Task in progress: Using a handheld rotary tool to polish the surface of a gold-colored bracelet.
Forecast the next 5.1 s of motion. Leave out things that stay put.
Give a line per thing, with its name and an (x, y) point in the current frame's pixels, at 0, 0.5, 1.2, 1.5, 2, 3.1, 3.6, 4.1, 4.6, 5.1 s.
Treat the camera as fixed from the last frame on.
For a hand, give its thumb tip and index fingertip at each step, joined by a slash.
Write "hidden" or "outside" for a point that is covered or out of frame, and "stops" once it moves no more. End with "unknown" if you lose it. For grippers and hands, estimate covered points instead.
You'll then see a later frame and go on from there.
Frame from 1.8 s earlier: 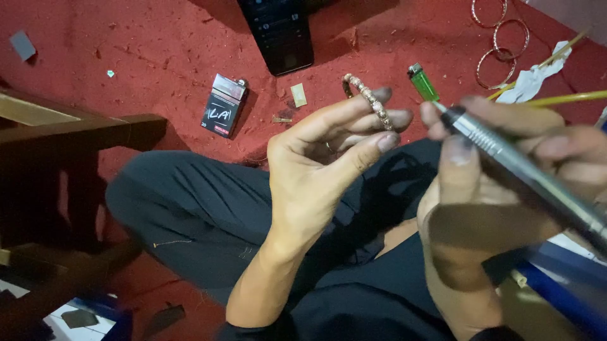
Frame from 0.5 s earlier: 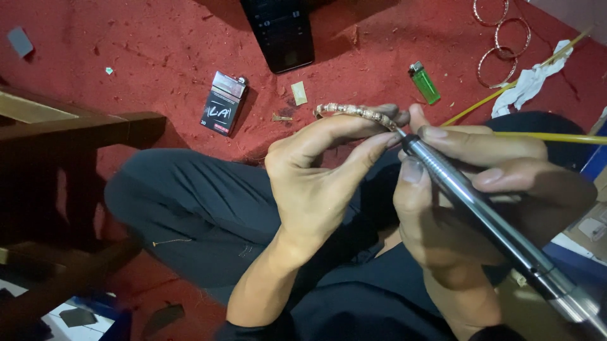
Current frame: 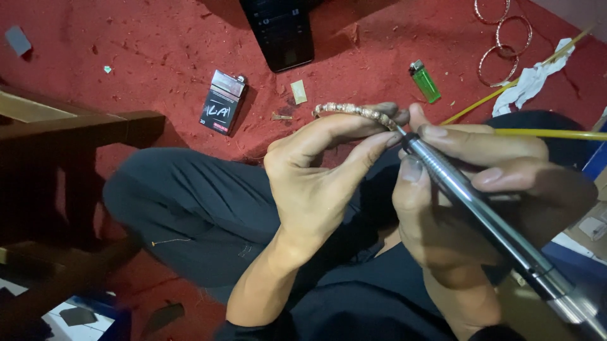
gold beaded bracelet: (356, 110) (356, 107) (359, 102) (360, 103) (360, 101) (354, 104) (360, 100) (368, 91) (377, 85) (379, 83)
silver handheld rotary tool: (494, 224) (489, 223) (480, 223) (476, 223) (476, 225) (477, 221) (477, 222) (472, 222) (477, 220) (481, 217)
left hand: (396, 142)/(385, 122) (392, 145)/(379, 119) (392, 145)/(381, 113) (389, 146)/(378, 115) (389, 146)/(379, 115) (391, 142)/(378, 113) (388, 145)/(378, 113) (389, 141)/(383, 107) (388, 137)/(383, 108) (379, 131)/(380, 107)
right hand: (466, 180)/(426, 135) (400, 139)/(461, 177) (404, 156)/(419, 110) (401, 135)/(431, 154) (460, 180)/(406, 129) (407, 136)/(440, 147) (468, 182)/(413, 140) (411, 186)/(429, 148) (406, 143)/(439, 147) (473, 174)/(418, 130)

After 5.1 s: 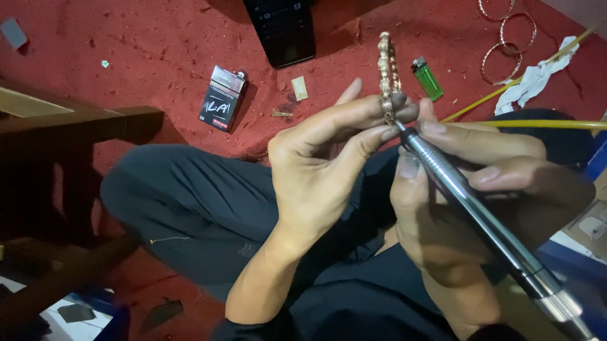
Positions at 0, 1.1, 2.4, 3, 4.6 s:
gold beaded bracelet: (387, 79) (383, 77) (374, 79) (378, 83) (378, 83)
right hand: (479, 173)/(423, 129) (476, 175)/(418, 137) (468, 187)/(426, 133) (480, 174)/(427, 127) (473, 174)/(414, 127)

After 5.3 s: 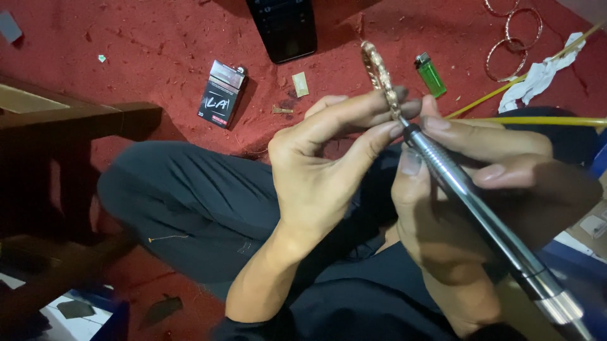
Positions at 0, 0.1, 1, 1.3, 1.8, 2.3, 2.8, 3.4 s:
gold beaded bracelet: (382, 79) (381, 80) (385, 81) (379, 80) (367, 85) (380, 86) (383, 85) (365, 92)
silver handheld rotary tool: (488, 216) (490, 216) (483, 215) (480, 215) (481, 215) (546, 97) (525, 160) (508, 201)
left hand: (399, 128)/(395, 96) (397, 133)/(392, 96) (398, 134)/(395, 91) (395, 132)/(390, 96) (395, 132)/(383, 100) (404, 142)/(391, 96) (403, 142)/(392, 85) (401, 137)/(388, 102)
right hand: (426, 147)/(425, 128) (453, 140)/(402, 176) (470, 160)/(404, 143) (456, 153)/(415, 166) (418, 144)/(442, 106) (521, 95)/(582, 75) (453, 116)/(497, 124) (432, 135)/(465, 132)

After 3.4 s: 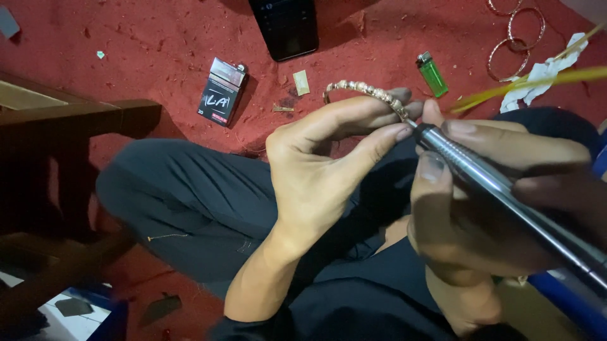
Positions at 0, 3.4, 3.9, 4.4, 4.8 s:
gold beaded bracelet: (369, 92) (362, 88) (366, 87) (375, 82) (380, 76)
silver handheld rotary tool: (513, 204) hidden hidden (498, 202) (495, 203)
left hand: (405, 138)/(392, 102) (397, 134)/(384, 98) (396, 136)/(386, 97) (394, 129)/(391, 92) (393, 130)/(390, 91)

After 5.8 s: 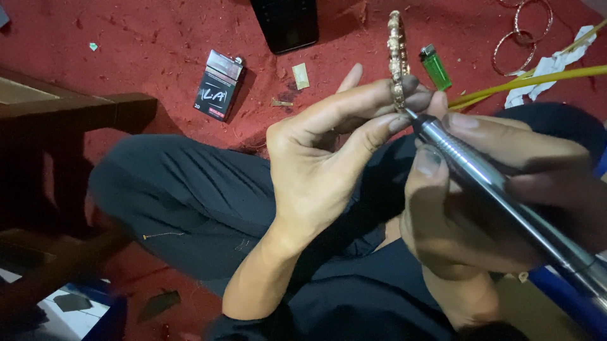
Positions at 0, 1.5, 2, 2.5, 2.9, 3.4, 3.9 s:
gold beaded bracelet: (397, 61) (390, 55) (388, 58) (384, 60) (378, 61) (381, 64) (388, 67)
silver handheld rotary tool: (510, 202) (513, 191) (511, 191) (506, 192) (505, 187) (503, 192) (503, 200)
left hand: (397, 123)/(393, 86) (395, 114)/(395, 92) (396, 112)/(395, 94) (395, 110)/(393, 95) (393, 110)/(392, 93) (397, 113)/(392, 87) (402, 123)/(394, 80)
right hand: (433, 138)/(465, 126) (523, 125)/(535, 113) unknown

